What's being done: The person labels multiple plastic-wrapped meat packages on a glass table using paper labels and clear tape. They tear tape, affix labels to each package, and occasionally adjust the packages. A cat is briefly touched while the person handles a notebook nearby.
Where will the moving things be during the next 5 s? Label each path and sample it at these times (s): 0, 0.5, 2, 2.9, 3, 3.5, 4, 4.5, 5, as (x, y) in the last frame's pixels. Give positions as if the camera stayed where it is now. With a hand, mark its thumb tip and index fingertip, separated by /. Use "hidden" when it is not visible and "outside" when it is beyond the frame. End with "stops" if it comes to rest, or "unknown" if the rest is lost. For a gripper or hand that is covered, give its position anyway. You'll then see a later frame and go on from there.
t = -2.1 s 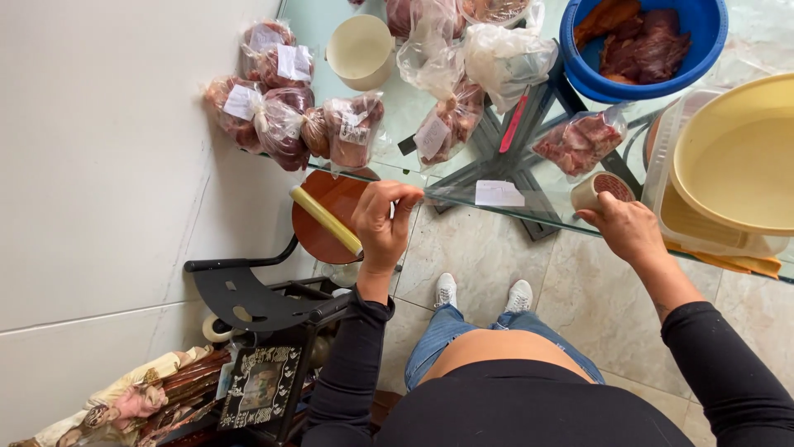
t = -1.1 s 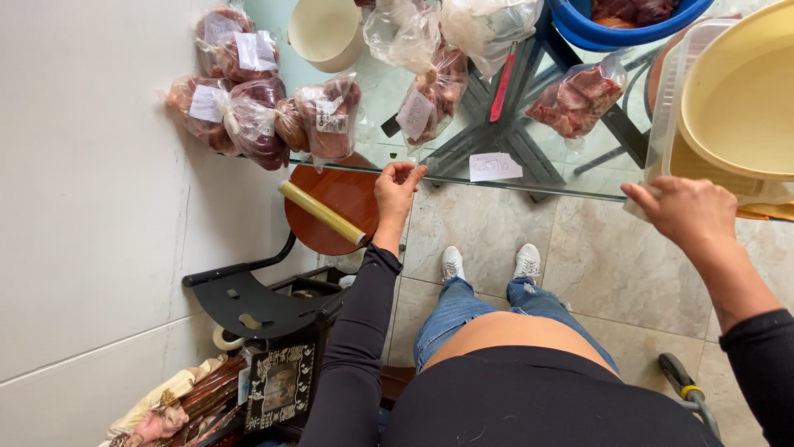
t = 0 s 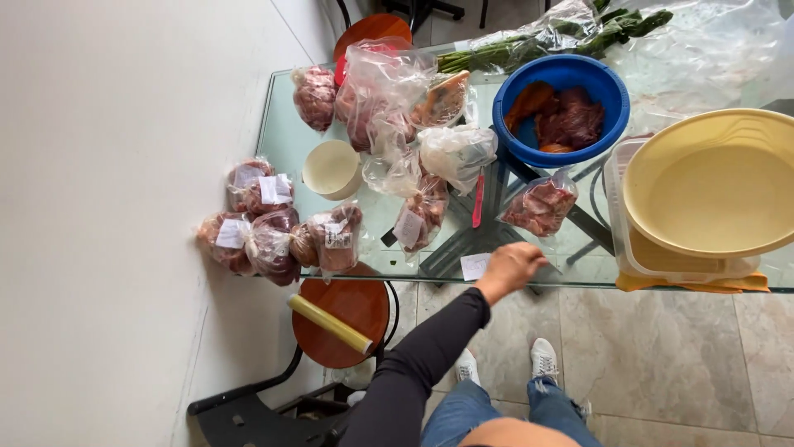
roll of clear tape: hidden hidden outside (619, 433) (619, 433) (624, 427) (651, 441) (599, 273) (571, 241)
red utility knife: (478, 200) (478, 200) (488, 197) (605, 360) (596, 363) (588, 367) (515, 364) (474, 223) (460, 216)
left hand: (547, 258)/(541, 258) (565, 260)/(551, 252) (484, 205)/(491, 209) (563, 366)/(604, 363) (555, 366)/(597, 364) (561, 374)/(592, 368) (499, 369)/(514, 356) (463, 242)/(463, 225) (566, 313)/(556, 294)

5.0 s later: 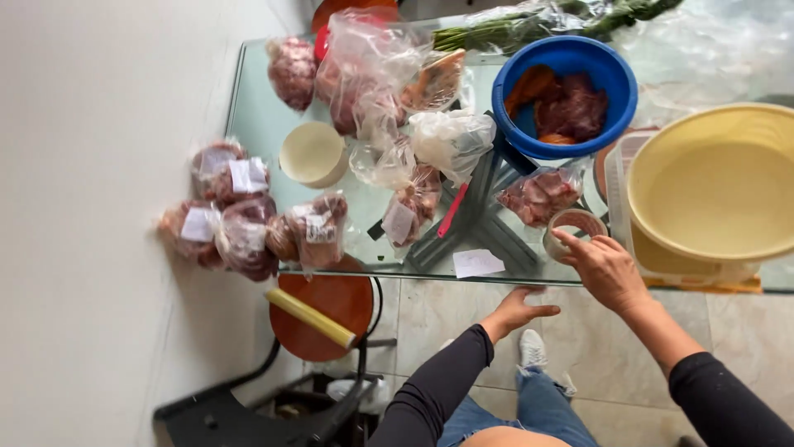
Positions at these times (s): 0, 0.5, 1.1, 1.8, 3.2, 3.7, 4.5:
roll of clear tape: (574, 236) (593, 210) (587, 206) stops
handwritten white paper label: (478, 263) (478, 263) (478, 263) (478, 263) (478, 263) (470, 271) (239, 314)
strip of clear tape: hidden (564, 292) (555, 304) (521, 313) (483, 247) (477, 259) (302, 285)
left hand: (564, 309)/(552, 287) (566, 293)/(565, 295) (543, 315)/(542, 308) (496, 340)/(485, 336) (444, 258)/(435, 264) (432, 270)/(424, 283) (247, 327)/(252, 330)
right hand: (564, 256)/(557, 228) (591, 246)/(572, 216) (569, 297)/(572, 293) (554, 300)/(563, 294) (519, 230)/(543, 225) (517, 238)/(541, 238) (355, 240)/(360, 232)

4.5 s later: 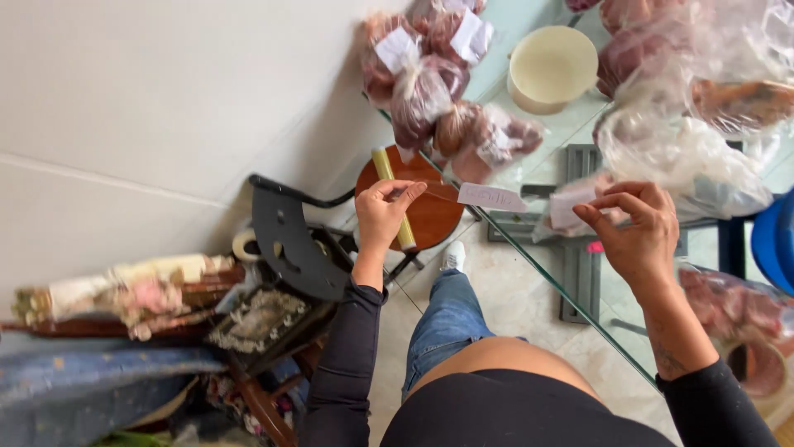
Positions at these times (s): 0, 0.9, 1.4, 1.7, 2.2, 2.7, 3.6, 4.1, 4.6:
handwritten white paper label: (491, 197) (518, 223) (558, 249) (527, 239) (454, 217) (455, 211) (485, 216) (490, 213) (492, 193)
strip of clear tape: (496, 197) (520, 222) (560, 250) (524, 236) (449, 213) (448, 209) (483, 214) (487, 208) (489, 188)
labeled meat bag with long knotted top: (583, 205) (583, 205) (583, 205) (583, 205) (583, 205) (583, 205) (596, 197) (538, 169) (552, 143)
left hand: (424, 186)/(418, 188) (455, 183)/(449, 185) (494, 217)/(490, 215) (485, 204)/(484, 206) (430, 206)/(428, 209) (426, 203)/(423, 206) (465, 207)/(463, 210) (470, 202)/(467, 202) (469, 186)/(468, 186)
right hand: (580, 207)/(594, 206) (594, 261)/(606, 259) (635, 282)/(648, 278) (563, 263)/(572, 249) (487, 184)/(484, 140) (490, 182)/(498, 134) (617, 187)/(627, 186) (537, 159)/(550, 168) (612, 151)/(651, 131)

